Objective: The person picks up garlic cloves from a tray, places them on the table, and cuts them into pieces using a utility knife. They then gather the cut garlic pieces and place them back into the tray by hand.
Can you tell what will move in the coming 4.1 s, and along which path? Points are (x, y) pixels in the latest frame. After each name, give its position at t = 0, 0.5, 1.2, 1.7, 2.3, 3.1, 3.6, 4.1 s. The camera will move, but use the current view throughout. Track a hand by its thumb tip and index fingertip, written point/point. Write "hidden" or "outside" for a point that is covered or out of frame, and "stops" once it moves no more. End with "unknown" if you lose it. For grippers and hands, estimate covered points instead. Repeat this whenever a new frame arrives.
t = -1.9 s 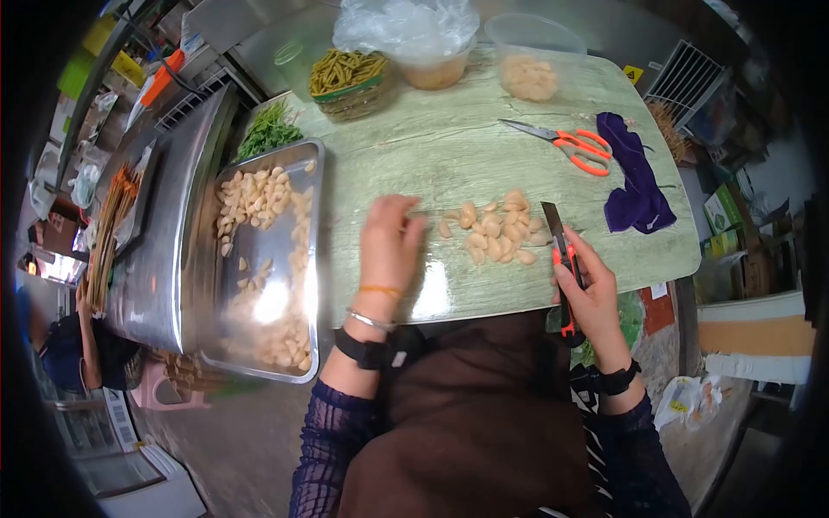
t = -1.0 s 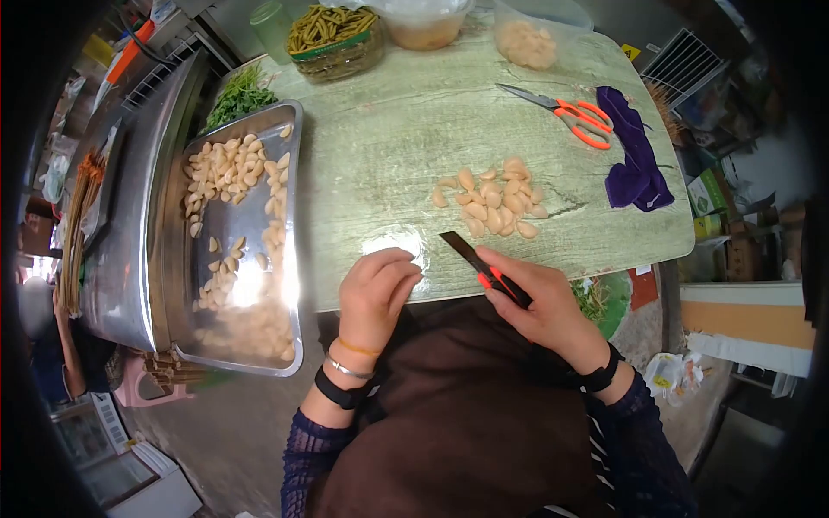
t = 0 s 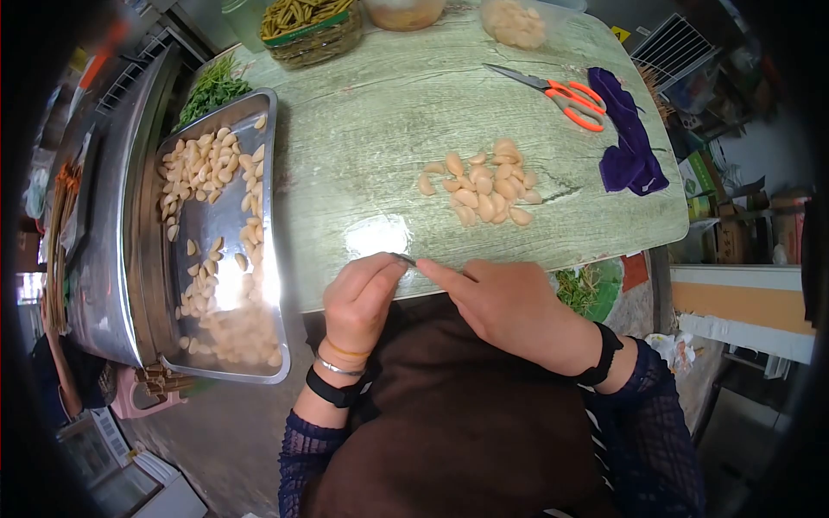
black and orange utility knife: (421, 265) (489, 276) (579, 215) (595, 170) stops
large handful of cut garlic: (487, 184) (487, 184) (487, 184) (482, 184) (453, 142) (546, 40) (513, 9) hidden
peeled garlic clove: (405, 264) (434, 242) hidden hidden hidden hidden hidden hidden
left hand: (393, 274)/(401, 265) (409, 267)/(404, 254) (438, 250)/(437, 242) (438, 256)/(441, 245) (437, 261)/(437, 257) stops
right hand: (460, 296)/(425, 265) (505, 293)/(485, 253) (573, 213)/(579, 172) (479, 248)/(485, 163) (439, 168)/(431, 147) outside outside (414, 189)/(416, 128)

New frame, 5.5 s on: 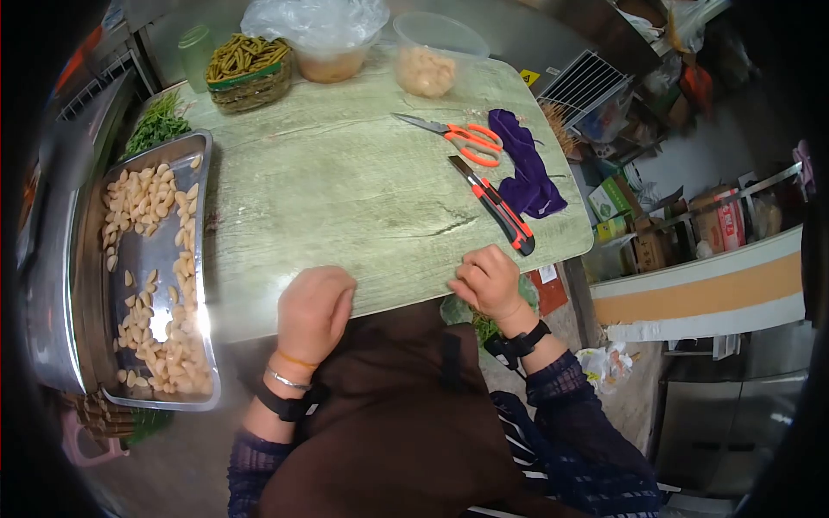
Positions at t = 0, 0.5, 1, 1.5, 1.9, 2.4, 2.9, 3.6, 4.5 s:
small handful of cut garlic: (474, 275) (490, 249) (513, 122) hidden hidden hidden hidden hidden hidden
left hand: (346, 289)/(350, 285) (348, 292)/(347, 285) (351, 293)/(351, 286) (347, 296)/(346, 284) (353, 313)/(351, 299) (113, 251)/(106, 226) (135, 191)/(127, 178) (125, 187)/(125, 173) (157, 212)/(158, 200)
right hand: (448, 281)/(462, 276) (464, 244)/(481, 249) (523, 74)/(506, 96) (460, 11)/(451, 15) (402, 213)/(392, 226) (379, 268)/(375, 264) stops

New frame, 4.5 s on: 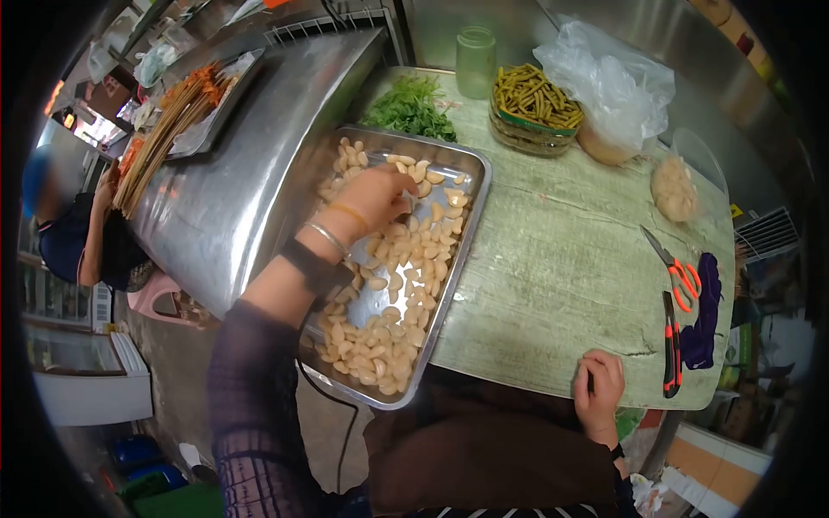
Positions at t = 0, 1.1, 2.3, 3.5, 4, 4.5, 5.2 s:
left hand: (401, 205)/(406, 195) (438, 215)/(424, 205) (307, 181)/(309, 174) (363, 175)/(366, 198) (387, 162)/(376, 168) (368, 181)/(364, 191) (361, 261)/(359, 249)

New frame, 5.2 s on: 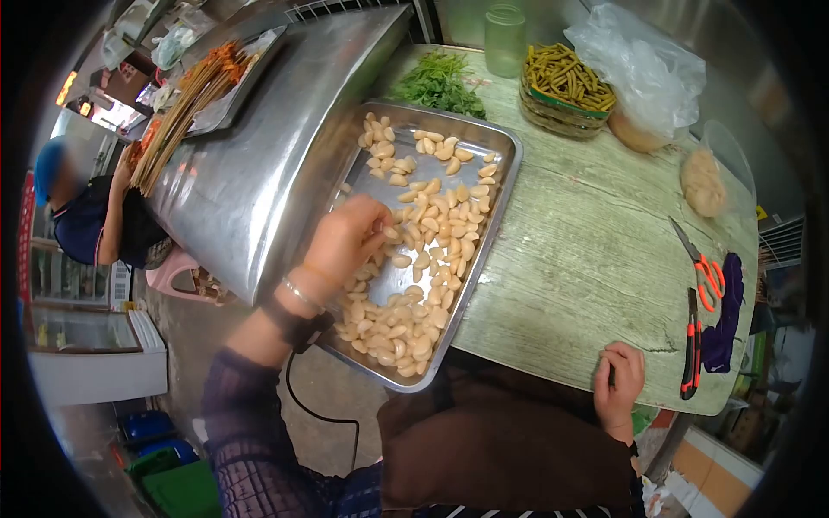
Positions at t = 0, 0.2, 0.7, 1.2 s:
peeled garlic clove: (389, 232) (387, 233) (396, 243) (404, 253)
left hand: (385, 237)/(383, 224) (380, 242)/(374, 230) (355, 221)/(360, 228) (399, 262)/(400, 256)

